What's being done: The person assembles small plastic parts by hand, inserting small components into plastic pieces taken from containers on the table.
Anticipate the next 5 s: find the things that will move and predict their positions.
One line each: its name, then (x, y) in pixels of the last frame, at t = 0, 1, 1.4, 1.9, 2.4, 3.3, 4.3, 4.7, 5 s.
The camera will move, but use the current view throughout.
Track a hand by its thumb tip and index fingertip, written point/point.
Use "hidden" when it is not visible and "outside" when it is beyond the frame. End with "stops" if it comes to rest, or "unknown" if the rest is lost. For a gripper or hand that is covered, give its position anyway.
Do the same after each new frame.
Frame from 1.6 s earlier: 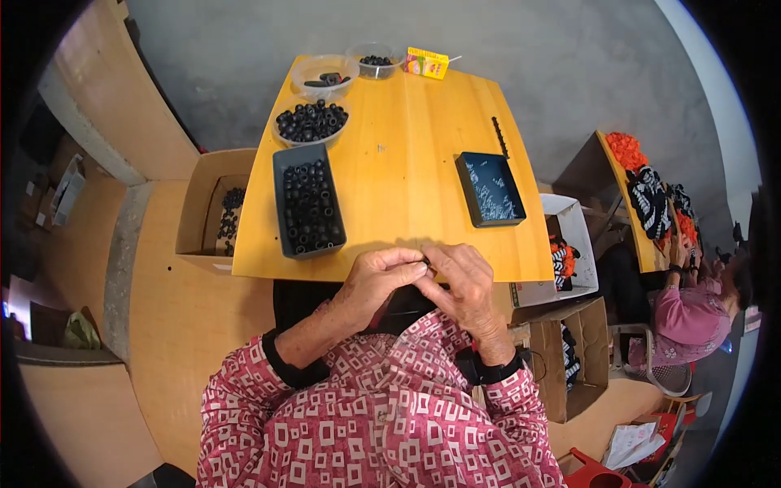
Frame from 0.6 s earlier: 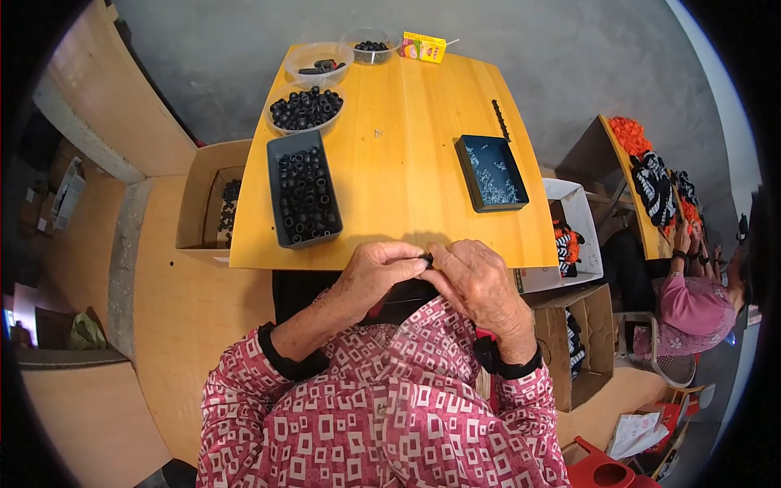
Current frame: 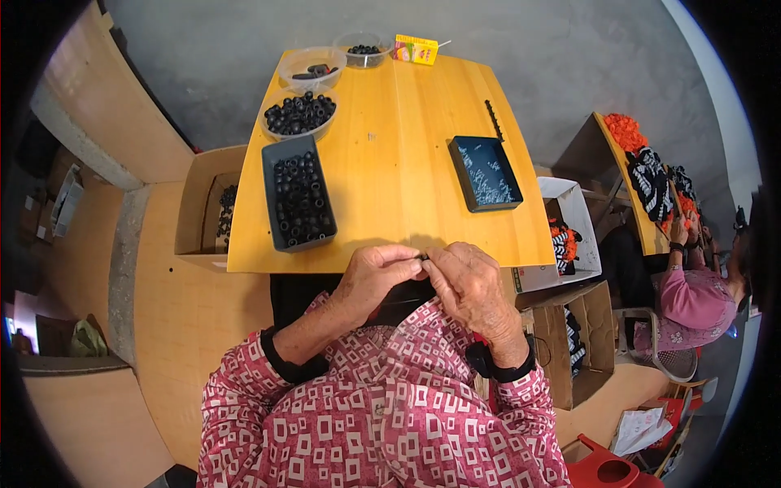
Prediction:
left hand: (416, 265)/(424, 262) (419, 262)/(427, 256) (415, 260)/(422, 257) (421, 263)/(430, 265) (418, 262)/(425, 262) (419, 262)/(423, 261) (434, 241)/(444, 242) (428, 240)/(440, 242) (402, 239)/(413, 238)
right hand: (431, 267)/(435, 261) (432, 257)/(432, 252) (426, 269)/(432, 250) (427, 269)/(435, 256) (422, 270)/(431, 253) (426, 267)/(440, 257) (398, 282)/(409, 265) (394, 284)/(402, 269) (405, 270)/(420, 266)

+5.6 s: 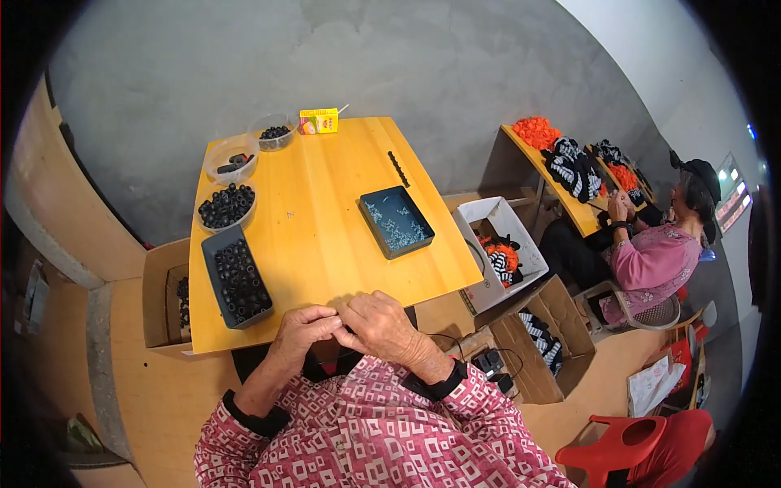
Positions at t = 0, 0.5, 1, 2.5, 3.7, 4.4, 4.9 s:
left hand: (336, 322)/(341, 321) (341, 311)/(347, 311) (338, 293)/(359, 293) (348, 317)/(350, 301) unknown
right hand: (339, 327)/(345, 315) (350, 322)/(362, 313) (338, 329)/(346, 313) (347, 327)/(349, 307) (341, 323)/(341, 315) stops

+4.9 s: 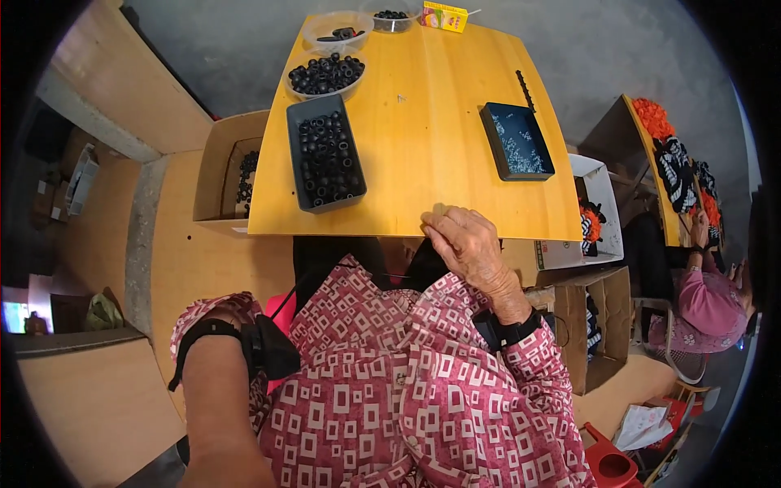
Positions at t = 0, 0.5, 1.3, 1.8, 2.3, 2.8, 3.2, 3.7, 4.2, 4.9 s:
black plastic bead: hidden hidden hidden hidden hidden (335, 137) (409, 200) (454, 218) (439, 218) (434, 221)
right hand: (431, 232)/(431, 220) (434, 232)/(436, 223) (430, 231)/(429, 220) (430, 232)/(430, 220) (431, 232)/(430, 221) (431, 231)/(431, 220) (441, 222)/(446, 191) (459, 229)/(463, 204) (444, 232)/(450, 210) (441, 230)/(445, 215)

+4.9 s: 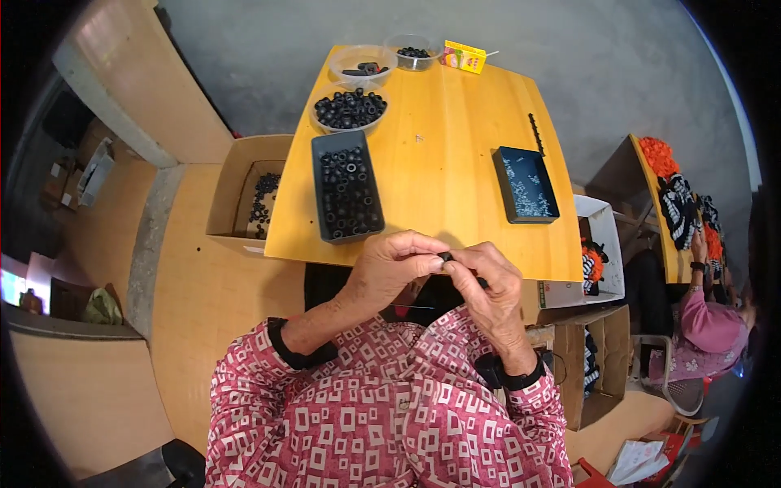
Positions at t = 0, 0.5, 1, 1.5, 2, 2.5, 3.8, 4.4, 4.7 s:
tiny tangle of metal springs: (419, 138) (419, 138) (419, 138) (431, 144) (444, 149) (438, 183) (456, 133) stops
left hand: (434, 266)/(440, 251) (430, 259)/(438, 253) (434, 262)/(441, 257) (431, 252)/(439, 243) (432, 250)/(438, 246) (437, 254)/(443, 248) stops
right hand: (450, 267)/(455, 253) (536, 184)/(536, 176) (503, 154)/(502, 148) (425, 142)/(423, 139) (451, 157)/(449, 149) (456, 178)/(451, 165) (447, 176)/(446, 169) (469, 152)/(469, 150) (472, 181)/(474, 181)

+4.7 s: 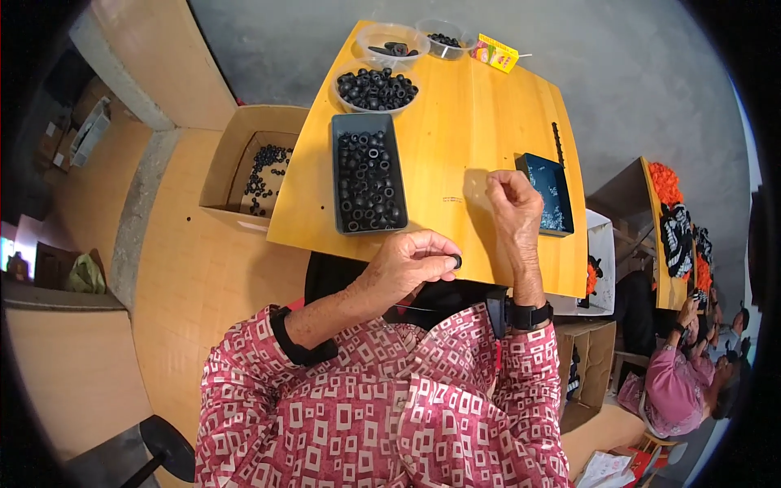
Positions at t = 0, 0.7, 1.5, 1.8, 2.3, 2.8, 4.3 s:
right hand: (492, 184)/(493, 184) (486, 186)/(488, 181) (537, 205)/(537, 205) (592, 189)/(590, 187) (542, 176)/(539, 167) (538, 188)/(538, 184) (457, 283)/(462, 267)

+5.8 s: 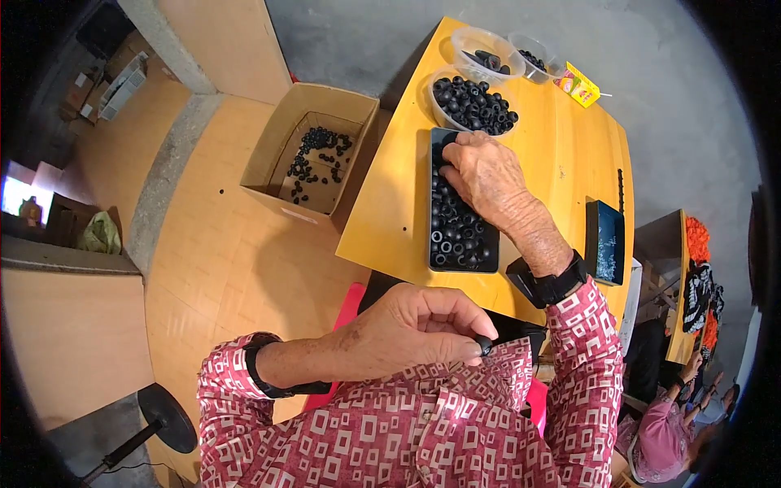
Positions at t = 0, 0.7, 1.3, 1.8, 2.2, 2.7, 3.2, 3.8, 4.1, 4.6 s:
black plastic bead: (483, 345) (473, 319) (472, 261) (503, 272) (532, 288) (527, 301) (526, 310) (523, 311) (515, 305) (517, 300)
small black plastic plunger insert: hidden (453, 158) (494, 262) (517, 283) (547, 294) (550, 306) (541, 313) hidden hidden hidden
left hand: (471, 355)/(487, 337) (465, 323)/(477, 308) (462, 261)/(473, 247) (495, 272)/(502, 258) (523, 288)/(531, 276) (521, 298)/(527, 291) (519, 305)/(523, 299) (515, 308)/(520, 301) (510, 303)/(514, 296) (511, 296)/(514, 289)
right hand: (450, 171)/(455, 162) (463, 168)/(463, 160) (502, 270)/(502, 256) (518, 294)/(524, 278) (548, 304)/(554, 293) (551, 315)/(557, 304) (543, 321)/(548, 309) (532, 323)/(537, 308) (522, 318)/(527, 301) (512, 308)/(529, 288)

